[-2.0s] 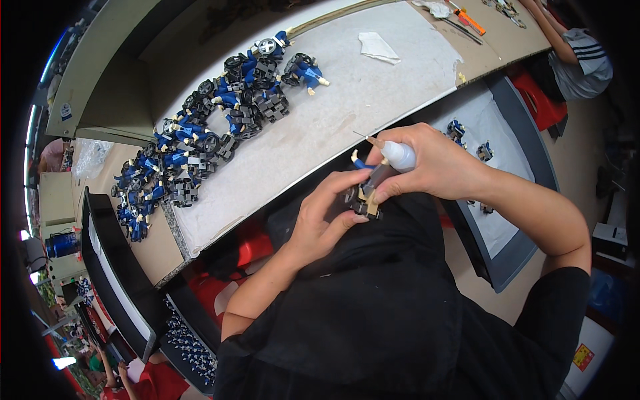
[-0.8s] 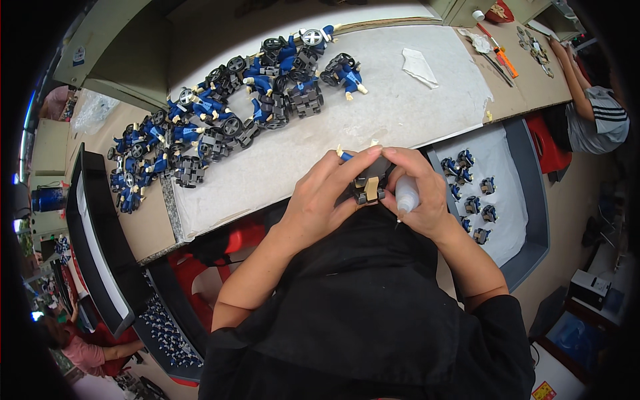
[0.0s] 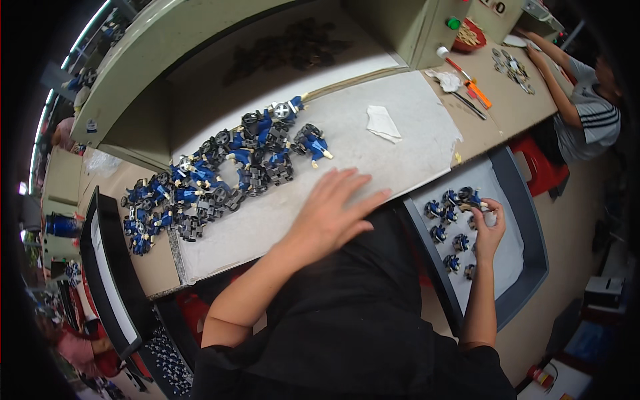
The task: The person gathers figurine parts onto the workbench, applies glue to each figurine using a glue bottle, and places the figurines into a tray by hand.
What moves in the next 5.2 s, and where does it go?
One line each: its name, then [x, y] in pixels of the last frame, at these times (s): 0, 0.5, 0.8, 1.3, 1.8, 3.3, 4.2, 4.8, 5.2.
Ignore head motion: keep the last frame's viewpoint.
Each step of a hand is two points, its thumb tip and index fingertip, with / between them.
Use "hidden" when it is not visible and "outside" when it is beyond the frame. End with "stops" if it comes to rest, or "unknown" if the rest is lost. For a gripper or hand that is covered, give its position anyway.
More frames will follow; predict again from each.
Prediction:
white needle-tip glue bottle: [489, 217] [484, 209] [484, 221] [402, 226] [381, 228] [375, 235] [373, 233] [423, 164] [288, 49]
blue wheelchair figurine: [311, 143] [323, 157] [327, 185] [323, 193] stops
left hand: [362, 223]/[383, 192] [318, 176]/[332, 154] [323, 199]/[329, 176] [326, 215]/[307, 174] [325, 214]/[309, 179] [324, 214]/[310, 178] [324, 213]/[310, 177] [326, 219]/[306, 173] [324, 219]/[309, 175]
right hand: [470, 212]/[479, 204] [476, 207]/[483, 200] [471, 214]/[483, 201] [394, 234]/[389, 209] [367, 236]/[384, 219] [360, 243]/[377, 226] [360, 241]/[375, 225] [410, 172]/[412, 145] [283, 63]/[280, 53]

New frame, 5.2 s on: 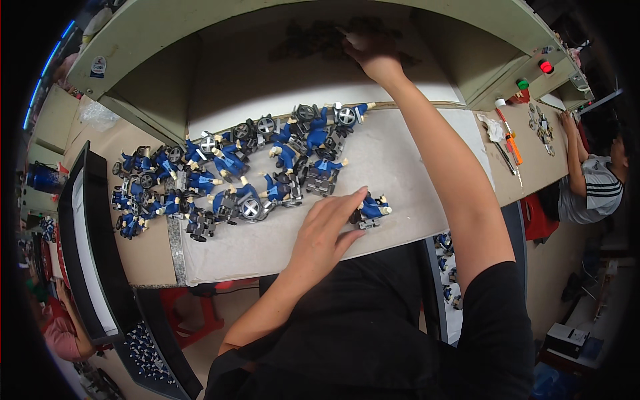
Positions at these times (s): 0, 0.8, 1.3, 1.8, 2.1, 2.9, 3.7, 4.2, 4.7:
white needle-tip glue bottle: [355, 40] [466, 217] [409, 244] [398, 249] [395, 247] [379, 232] [426, 225] [426, 254] [426, 246]
blue wheelchair figurine: [370, 211] [368, 209] [370, 206] [370, 207] [371, 205] [363, 202] [381, 238] [382, 269] [385, 260]
small gray and tan plastic part: hidden [423, 201] [379, 224] [373, 224] [372, 222] hidden [386, 239] [392, 273] [391, 261]
left hand: [360, 234]/[363, 189] [357, 229]/[365, 187] [361, 225]/[368, 183] [362, 225]/[370, 186] [362, 223]/[371, 184] [364, 217]/[361, 195] [374, 262]/[378, 209] [373, 293]/[388, 245] [379, 283]/[385, 229]
right hand: [345, 53]/[345, 41] [433, 202]/[437, 192] [395, 227]/[392, 222] [392, 230]/[383, 225] [394, 228]/[382, 224] [387, 221]/[380, 222] [394, 243]/[402, 214] [393, 288]/[408, 258] [396, 274]/[406, 247]

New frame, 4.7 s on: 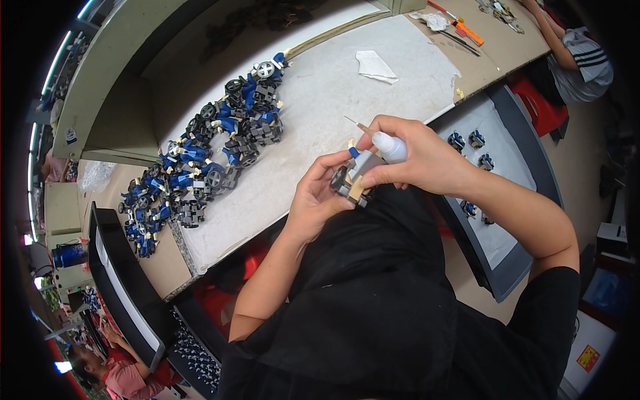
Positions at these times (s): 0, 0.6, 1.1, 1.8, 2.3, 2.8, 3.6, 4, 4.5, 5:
white needle-tip glue bottle: [389, 147] [408, 153] [419, 152] [475, 156] [488, 175] [461, 149] [417, 146] [387, 160] stops
blue wheelchair figurine: [353, 178] [353, 165] [350, 168] [443, 147] [484, 162] hidden hidden [447, 156] stops
blue wheelchair figurine: [267, 69] [267, 69] [267, 69] [267, 69] [282, 60] [332, 131] [318, 130] stops
small gray and tan plastic part: [361, 177] [357, 161] [368, 173] [436, 157] hidden hidden hidden hidden hidden hidden
left hand: [357, 204]/[348, 150] [351, 191]/[348, 139] [365, 198]/[339, 142] [370, 193]/[353, 142] [283, 66]/[273, 52] [327, 124]/[341, 107] [327, 152]/[299, 111] [329, 153]/[309, 118] unknown
right hand: [366, 187]/[370, 157] [378, 161]/[362, 132] [382, 172]/[376, 136] [448, 160]/[452, 139] [481, 174]/[485, 164] [436, 141]/[440, 121] [401, 155]/[417, 131] [373, 173]/[389, 150] [369, 175]/[384, 151] [375, 170]/[386, 150]

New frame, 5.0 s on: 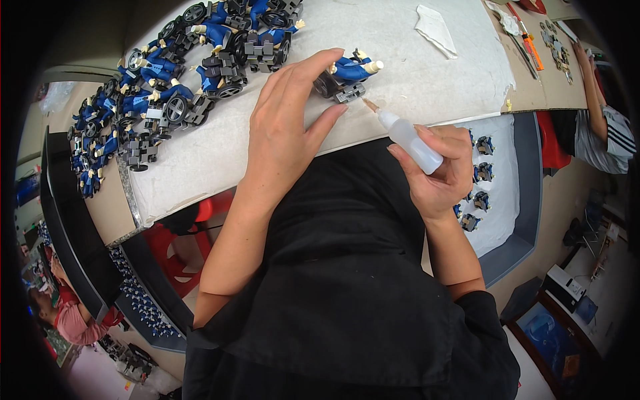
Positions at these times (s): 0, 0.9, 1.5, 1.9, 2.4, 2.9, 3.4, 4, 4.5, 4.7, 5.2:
white needle-tip glue bottle: [410, 142] [409, 148] [414, 144] [482, 83] outside outside [419, 120] [398, 124] [388, 126] [387, 121] [377, 101]
blue wheelchair figurine: [345, 76] [345, 76] [347, 72] [339, 74] [356, 84] [346, 78] [350, 73] [349, 74] [352, 75] [351, 72] [350, 80]
small gray and tan plastic part: hidden hidden hidden hidden hidden outside [363, 92] [354, 92] [354, 91] [353, 90] [355, 105]
left hand: [340, 108]/[335, 55] [341, 108]/[336, 53] [341, 105]/[335, 45] [335, 108]/[320, 44] [343, 116]/[338, 59] [339, 113]/[335, 51] [338, 102]/[338, 45] [340, 101]/[342, 46] [341, 100]/[343, 55] [349, 96]/[339, 61] [353, 103]/[343, 69]
right hand: [390, 148]/[419, 132] [387, 154]/[417, 138] [389, 151]/[424, 135] [453, 82]/[470, 72] outside outside [387, 99]/[381, 85] [379, 98]/[365, 87] [383, 97]/[364, 90] stops

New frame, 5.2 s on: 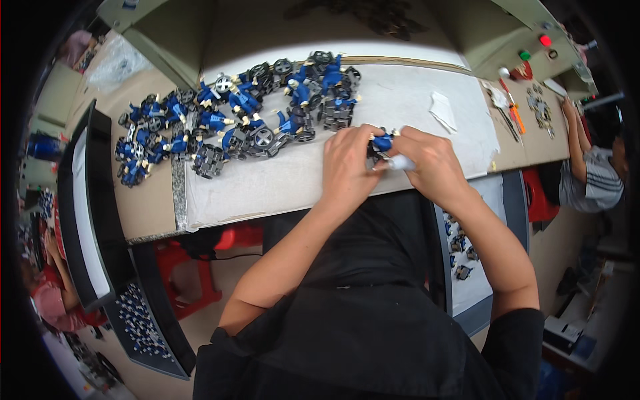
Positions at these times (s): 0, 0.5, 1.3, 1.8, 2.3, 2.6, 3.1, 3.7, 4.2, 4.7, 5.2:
white needle-tip glue bottle: [399, 162] [433, 160] [432, 188] [448, 174] [461, 180] [456, 221] [486, 209] [496, 221] [457, 202] [439, 199] [483, 210]
blue wheelchair figurine: [380, 146] [380, 174] [385, 204] [397, 183] [407, 189] [416, 220] [480, 197] stops
blue wheelchair figurine: hidden hidden hidden hidden hidden hidden [343, 77] [367, 116] [370, 131] [399, 151] [413, 158]
blue wheelchair figurine: hidden hidden hidden hidden hidden hidden hidden hidden hidden [359, 148] [300, 140]
small gray and tan plastic part: [385, 164] [387, 175] [400, 207] [406, 181] [414, 184] [424, 232] hidden hidden hidden hidden hidden
left hand: [379, 164]/[376, 137] [367, 196]/[377, 144] [380, 230]/[387, 175] [386, 201]/[392, 162] [390, 195]/[403, 168] [406, 245]/[417, 194] [355, 83]/[350, 59] [359, 141]/[389, 121] [359, 145]/[374, 99] [359, 154]/[376, 122] [394, 165]/[410, 139]
right hand: [403, 158]/[394, 152] [397, 176]/[411, 167] [399, 223]/[402, 196] [418, 189]/[412, 174] [435, 190]/[427, 172] [428, 237]/[434, 213] [482, 203]/[488, 198] [487, 201]/[494, 197] [446, 206]/[459, 183] [419, 204]/[445, 191] [473, 217]/[492, 206]

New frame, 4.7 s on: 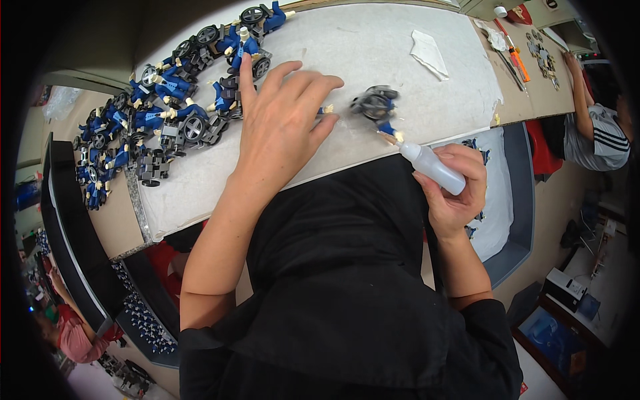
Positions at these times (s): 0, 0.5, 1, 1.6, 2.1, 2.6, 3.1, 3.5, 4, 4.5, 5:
white needle-tip glue bottle: [434, 168] [491, 183] [455, 170] [408, 155] [404, 152] [404, 150] [408, 158] [404, 156] [403, 156] [448, 150] outside
blue wheelchair figurine: [376, 108] [396, 115] [340, 90] [348, 90] [348, 91] [347, 91] [346, 89] [346, 89] [346, 91] [341, 88] [345, 105]
blue wheelchair figurine: [322, 111] [242, 117] stops
left hand: [325, 117]/[340, 75] [372, 126]/[390, 92] [348, 127]/[322, 59] [344, 120]/[339, 67] [345, 121]/[339, 68] [345, 120]/[336, 68] [343, 120]/[336, 65] [344, 119]/[336, 63] [343, 121]/[336, 64] [340, 118]/[320, 54] [342, 137]/[335, 75]
right hand: [409, 173]/[441, 158] [478, 193]/[502, 177] [434, 176]/[465, 160] [382, 163]/[417, 144] [378, 161]/[411, 142] [380, 159]/[412, 140] [383, 165]/[417, 147] [378, 164]/[410, 146] [377, 164]/[410, 146] [425, 154]/[458, 142] outside

